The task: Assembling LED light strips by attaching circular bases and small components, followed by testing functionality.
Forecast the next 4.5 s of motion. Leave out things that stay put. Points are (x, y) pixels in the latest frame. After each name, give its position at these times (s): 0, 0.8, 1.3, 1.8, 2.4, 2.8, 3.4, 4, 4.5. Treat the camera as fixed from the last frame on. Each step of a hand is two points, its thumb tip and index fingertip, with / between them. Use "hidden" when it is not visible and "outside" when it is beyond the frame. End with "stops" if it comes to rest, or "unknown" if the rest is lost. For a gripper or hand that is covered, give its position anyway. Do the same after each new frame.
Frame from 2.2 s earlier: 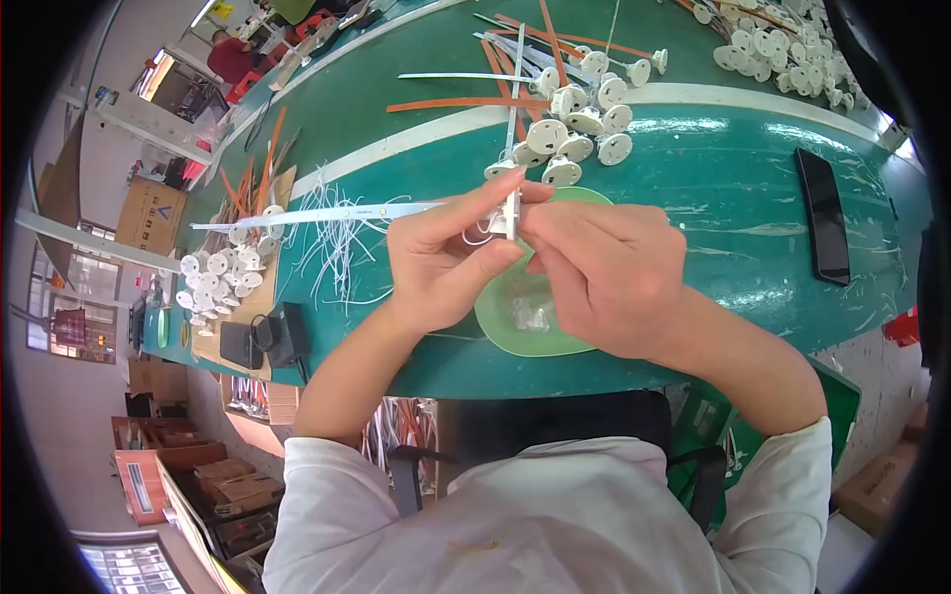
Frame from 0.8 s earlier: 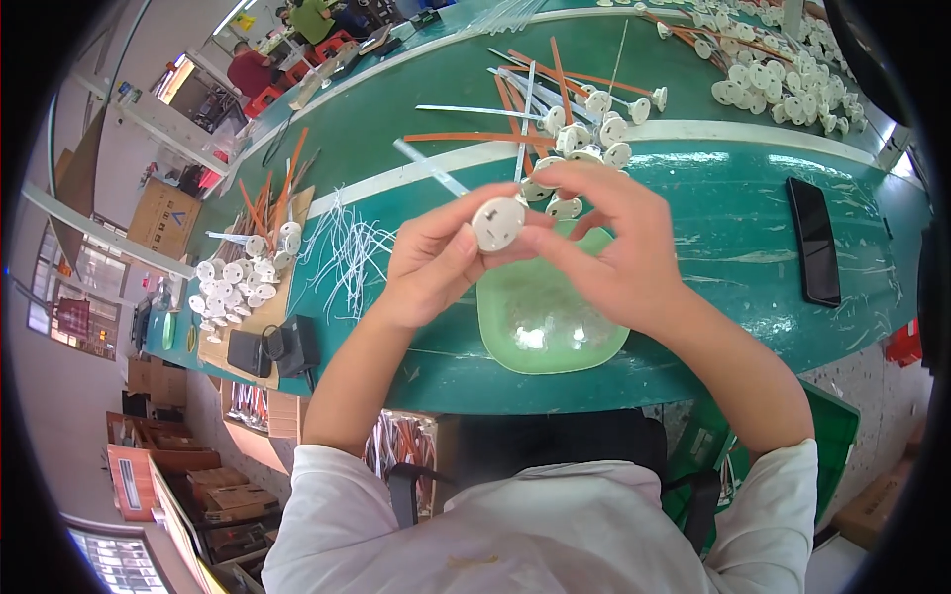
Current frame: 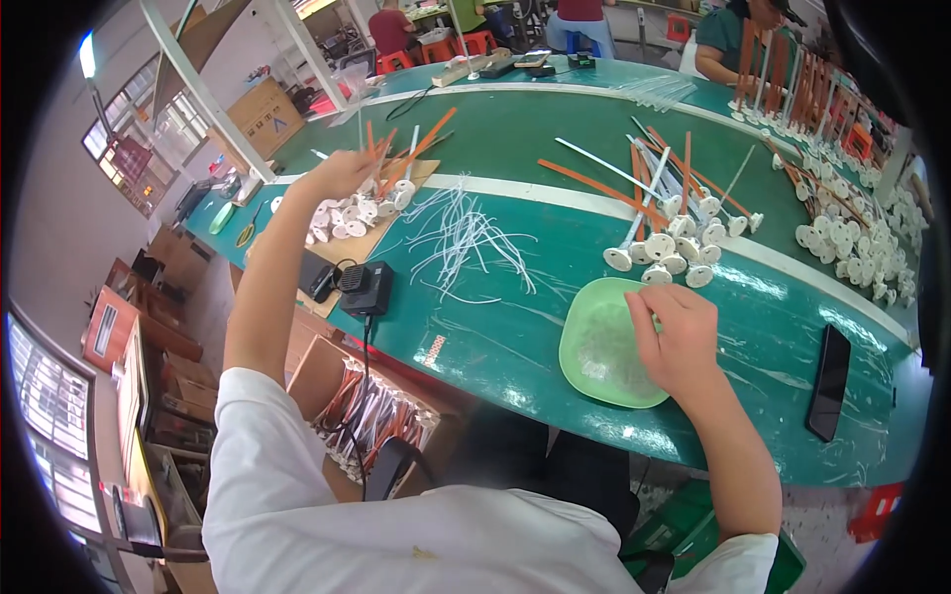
LED strip with round white base: hidden (661, 206) (609, 278) (606, 305) (616, 273) (609, 296) (602, 276) (594, 290) (580, 278)
left hand: (373, 166)/(377, 163) (685, 224)/(674, 213) (602, 293)/(614, 243) (602, 321)/(626, 289) (622, 292)/(641, 264) (615, 307)/(623, 286) (616, 286)/(623, 266) (628, 312)/(629, 276) (613, 294)/(616, 265)
right hand: (638, 302)/(646, 308) (638, 330)/(635, 325) (625, 294)/(634, 277) (630, 317)/(626, 300) (648, 293)/(650, 274) (626, 352)/(621, 344) (632, 315)/(631, 307) (638, 297)/(634, 293) (639, 301)/(640, 288)

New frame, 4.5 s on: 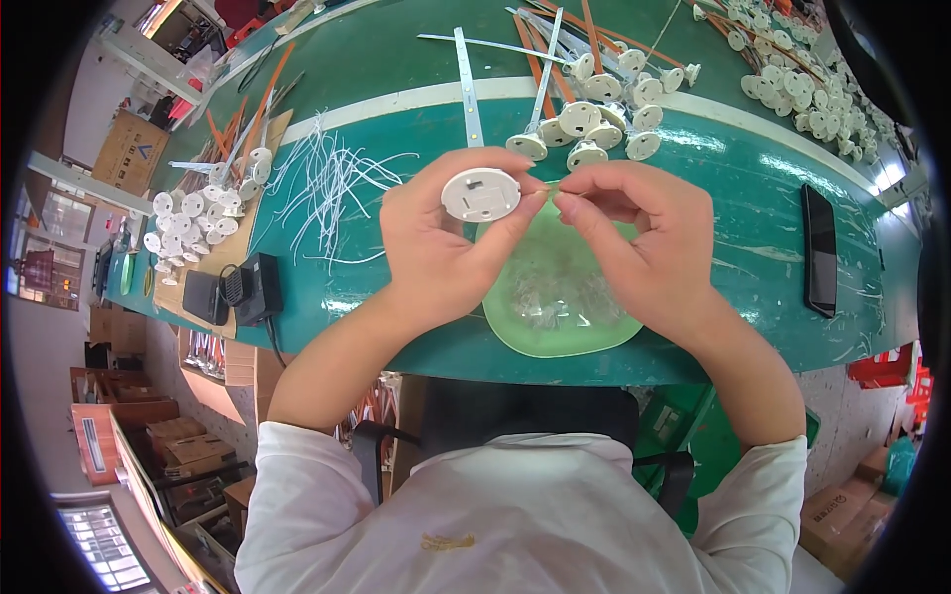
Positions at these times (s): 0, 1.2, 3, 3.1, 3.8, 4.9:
LED strip with round white base: (480, 195) (542, 194) hidden hidden hidden hidden
LED strip with round white base: hidden hidden (567, 68) (564, 71) (571, 156) (563, 183)
small clear plastic component: (551, 187) (565, 213) hidden hidden hidden hidden
left hand: (534, 202)/(527, 161) (540, 231)/(549, 140) (572, 74)/(555, 55) (574, 77)/(559, 58) (552, 163)/(574, 118) (556, 201)/(583, 123)
right hand: (573, 202)/(571, 184) (582, 218)/(588, 207) (546, 238)/(571, 233) (545, 236)/(571, 232) (585, 177)/(597, 138) (587, 195)/(587, 169)

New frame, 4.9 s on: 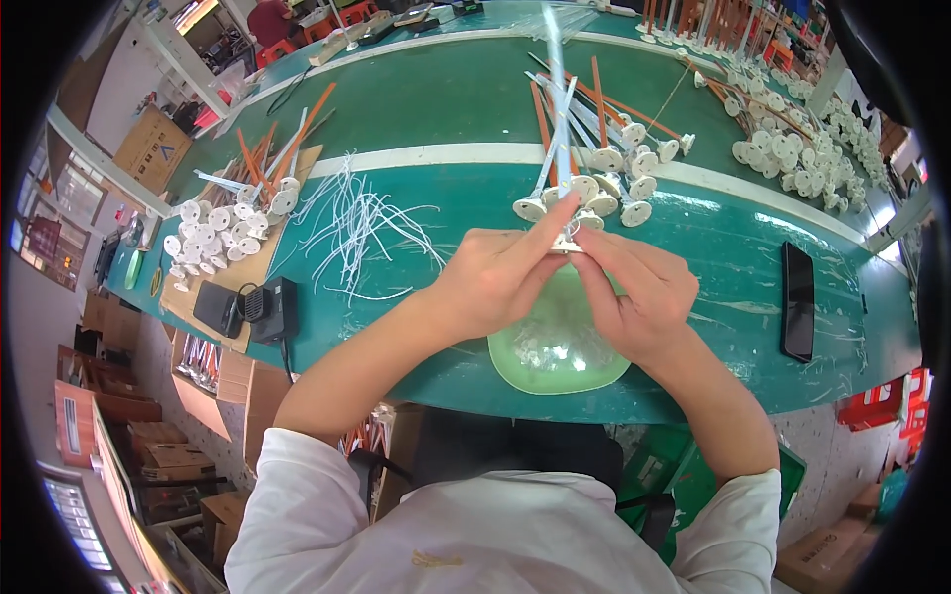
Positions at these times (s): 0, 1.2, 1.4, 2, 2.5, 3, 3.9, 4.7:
LED strip with round white base: (566, 245) (531, 216) (526, 210) (502, 200) (505, 202) (511, 205) (507, 227) (514, 230)
small clear plastic component: hidden (538, 308) (563, 250) (560, 237) (561, 241) (555, 247) (562, 261) (562, 261)
left hand: (558, 260)/(587, 196) (550, 224)/(561, 196) (549, 224)/(561, 192) (552, 235)/(545, 183) (553, 234)/(544, 184) (552, 229)/(546, 189) (544, 267)/(547, 221) (549, 266)/(552, 231)
right hand: (585, 257)/(587, 235) (558, 302)/(556, 292) (570, 261)/(566, 248) (576, 243)/(578, 228) (575, 247)/(569, 241) (573, 256)/(565, 243) (572, 261)/(563, 265) (576, 260)/(572, 253)

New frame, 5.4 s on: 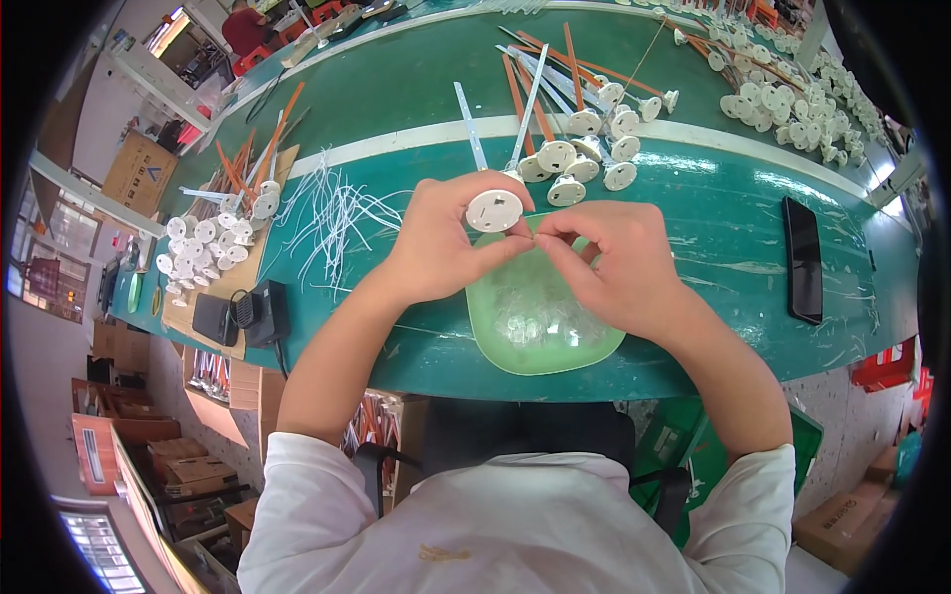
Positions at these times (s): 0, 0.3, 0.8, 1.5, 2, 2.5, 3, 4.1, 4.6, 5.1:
LED strip with round white base: (493, 211) (506, 173) (532, 215) (300, 122) (228, 194) hidden hidden hidden hidden hidden
LED strip with round white base: (510, 175) (510, 175) (510, 175) (510, 175) (510, 175) (508, 186) (528, 214) (519, 227) (508, 228) (523, 224)
small clear plastic component: (532, 236) (572, 200) (550, 238) hidden hidden hidden hidden hidden hidden hidden
left hand: (525, 246)/(530, 207) (511, 207)/(517, 119) (536, 247)/(553, 168) (318, 137)/(324, 121) (258, 184)/(256, 169) (510, 200)/(508, 180) (532, 237)/(526, 223) (525, 261)/(528, 244) (517, 267)/(527, 253) (520, 251)/(526, 246)
right hand: (553, 240)/(550, 231) (580, 211)/(580, 202) (565, 237)/(569, 229) (558, 230)/(557, 216) (555, 227)/(561, 220) (558, 228)/(561, 210) (558, 232)/(564, 209) (577, 211)/(570, 197) (575, 228)/(568, 223) (613, 170)/(593, 177)

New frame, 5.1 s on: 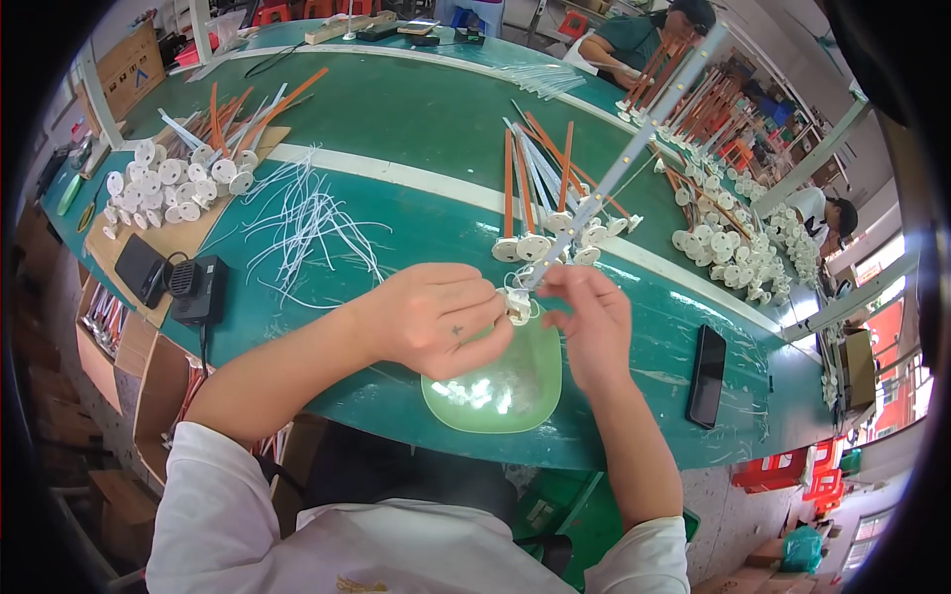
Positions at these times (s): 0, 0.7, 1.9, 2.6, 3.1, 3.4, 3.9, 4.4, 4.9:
LED strip with round white base: (517, 303) (522, 347) (518, 300) (510, 296) (512, 296) (513, 306) (512, 296) (521, 290) (515, 294)
left hand: (483, 318)/(494, 316) (495, 358)/(503, 359) (492, 316)/(502, 310) (482, 328)/(498, 320) (480, 322)/(497, 314) (487, 316)/(495, 305) (499, 306)/(494, 293) (506, 297)/(502, 290) (480, 229)/(485, 223)
right hand: (578, 272)/(558, 272) (532, 334)/(524, 320) (545, 316)/(551, 297) (530, 315)/(533, 304) (564, 287)/(563, 283) (631, 263)/(621, 255) (531, 309)/(541, 299) (545, 314)/(542, 307) (542, 318)/(539, 313)

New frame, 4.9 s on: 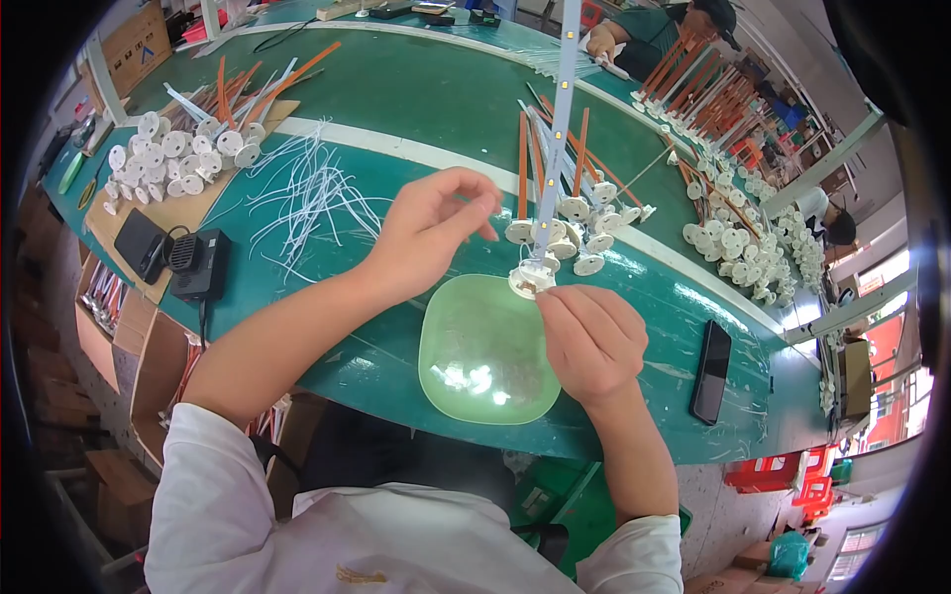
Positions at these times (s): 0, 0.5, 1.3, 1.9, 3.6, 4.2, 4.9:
LED strip with round white base: (532, 278) (528, 277) (515, 237) (517, 238) (518, 254) (516, 243) (523, 263)
small clear plastic component: hidden hidden (479, 342) (497, 310) (520, 284) (540, 275) (530, 285)
left hand: (496, 209)/(501, 204) (519, 291)/(545, 247) (500, 229)/(527, 220) (506, 246)/(520, 210) (510, 246)/(524, 224) (506, 244)/(522, 220) (514, 270)/(535, 236)
right hand: (555, 304)/(553, 298) (551, 297)/(558, 293) (493, 360)/(492, 351) (513, 321)/(512, 305) (542, 294)/(539, 279) (552, 285)/(559, 274) (544, 295)/(548, 287)

